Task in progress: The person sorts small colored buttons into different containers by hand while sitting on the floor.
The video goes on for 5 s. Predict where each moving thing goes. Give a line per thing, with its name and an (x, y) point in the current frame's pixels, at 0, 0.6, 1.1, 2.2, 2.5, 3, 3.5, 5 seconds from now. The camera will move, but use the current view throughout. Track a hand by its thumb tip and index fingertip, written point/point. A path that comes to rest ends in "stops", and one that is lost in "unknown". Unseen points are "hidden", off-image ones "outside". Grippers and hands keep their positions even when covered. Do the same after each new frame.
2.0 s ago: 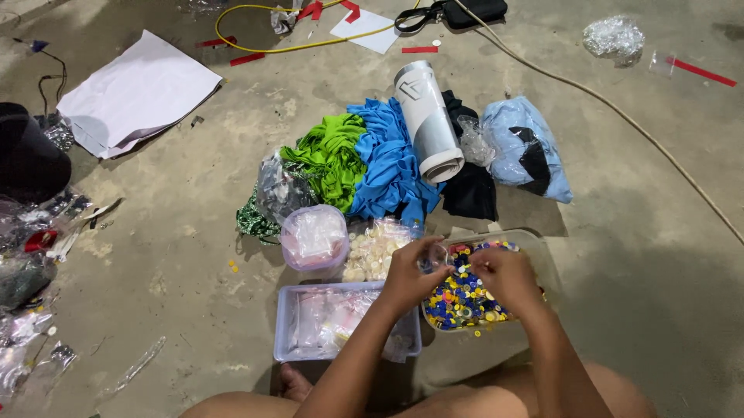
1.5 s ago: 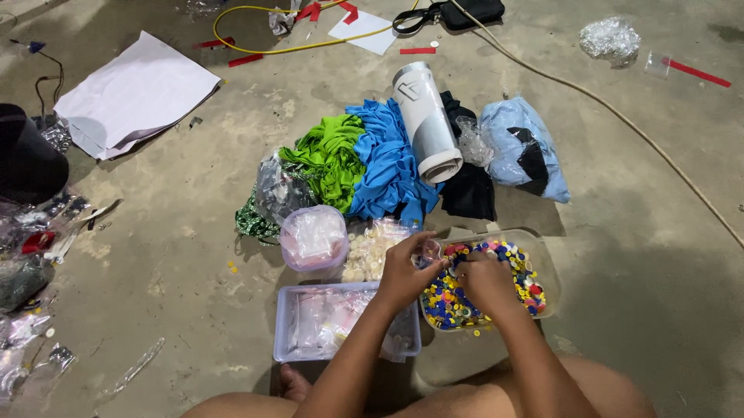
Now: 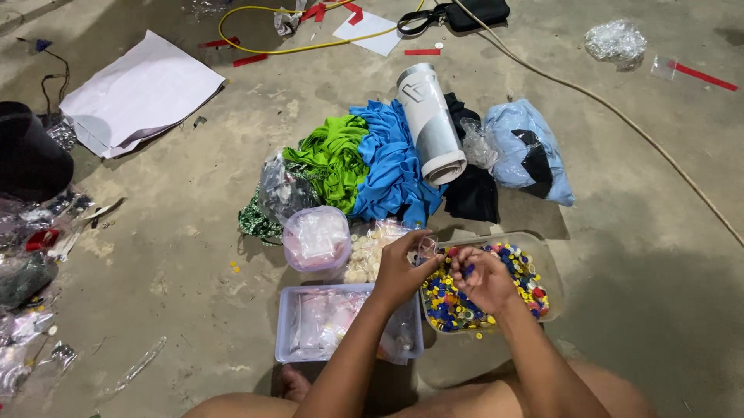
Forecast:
small clear zip bag: (425, 251) (428, 253) (428, 254) (427, 253) (428, 253) (430, 254) (432, 256) (451, 278)
left hand: (441, 257)/(433, 232) (443, 261)/(436, 236) (443, 262)/(436, 237) (443, 260)/(435, 235) (443, 261)/(436, 236) (443, 262)/(437, 236) (446, 265)/(439, 238) (460, 283)/(461, 255)
right hand: (469, 257)/(462, 257) (436, 283)/(452, 293) (444, 270)/(443, 273) (470, 260)/(469, 261) (446, 287)/(444, 288) (439, 289)/(444, 293) (458, 277)/(453, 277) (457, 270)/(450, 266)

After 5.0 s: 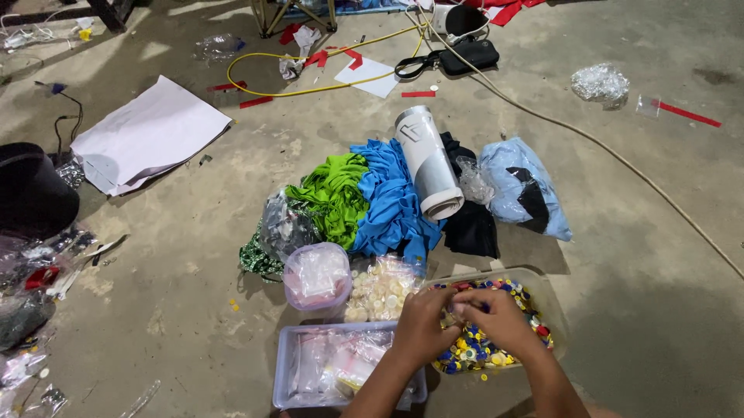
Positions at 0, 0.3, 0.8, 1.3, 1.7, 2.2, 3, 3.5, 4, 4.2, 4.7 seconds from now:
small clear zip bag: (451, 316) (462, 316) (456, 313) (451, 308) (443, 309) (435, 307) (440, 306) (445, 309) (447, 316) (444, 313) (412, 283)
handful of blue buttons: hidden (485, 294) (469, 304) (454, 308) (442, 311) (435, 308) (440, 308) hidden hidden hidden hidden
left hand: (460, 321)/(460, 292) (468, 330)/(469, 295) (464, 319)/(460, 306) (456, 319)/(457, 307) (457, 308)/(461, 284) (439, 311)/(440, 298) (437, 302)/(433, 305) (451, 317)/(457, 305) (454, 319)/(455, 326) (447, 314)/(436, 316) (429, 286)/(430, 276)
right hand: (457, 307)/(450, 303) (492, 279)/(475, 277) (477, 292)/(456, 283) (462, 297)/(449, 280) (451, 301)/(448, 294) (446, 305)/(440, 302) (457, 304)/(447, 293) (446, 315)/(444, 309) (456, 321)/(455, 321) (449, 313)/(446, 306) (471, 301)/(465, 296)

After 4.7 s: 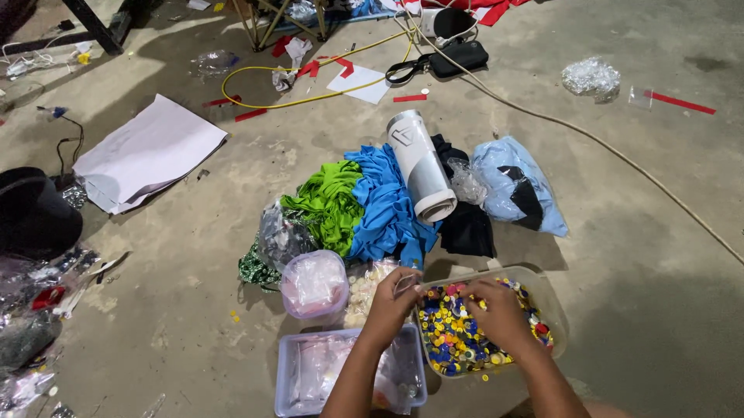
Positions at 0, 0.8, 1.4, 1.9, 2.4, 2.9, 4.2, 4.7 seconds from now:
small clear zip bag: (406, 286) (409, 291) (435, 305) (444, 317) (450, 320) (447, 316) (415, 299) (431, 306)
left hand: (422, 287)/(423, 278) (430, 293)/(420, 282) (459, 304)/(440, 301) (461, 317)/(446, 318) (469, 316)/(457, 319) (466, 322)/(450, 318) (429, 296)/(421, 294) (449, 308)/(437, 305)
right hand: (467, 301)/(461, 296) (439, 301)/(439, 302) (452, 297)/(446, 296) (446, 312)/(447, 311) (453, 314)/(450, 316) (468, 289)/(462, 269) (439, 323)/(437, 318) (438, 297)/(434, 286)

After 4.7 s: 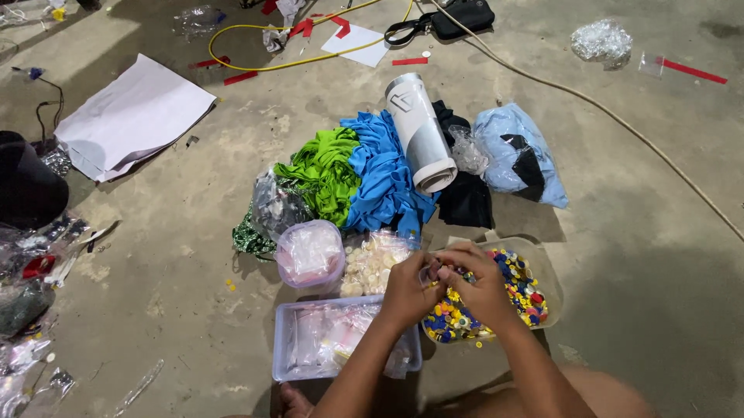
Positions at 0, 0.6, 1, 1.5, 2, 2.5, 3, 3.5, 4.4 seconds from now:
left hand: (447, 277)/(435, 274) (435, 266)/(427, 264) (444, 282)/(432, 273) (440, 268)/(430, 262) (435, 275)/(425, 262) (448, 276)/(428, 273) (457, 291)/(439, 274) (455, 288)/(437, 272) (432, 276)/(431, 250)
right hand: (437, 266)/(433, 255) (442, 320)/(441, 317) (456, 268)/(456, 261) (484, 269)/(480, 266) (459, 282)/(455, 271) (462, 284)/(457, 272) (460, 264)/(454, 256) (460, 277)/(457, 263) (475, 298)/(473, 287)

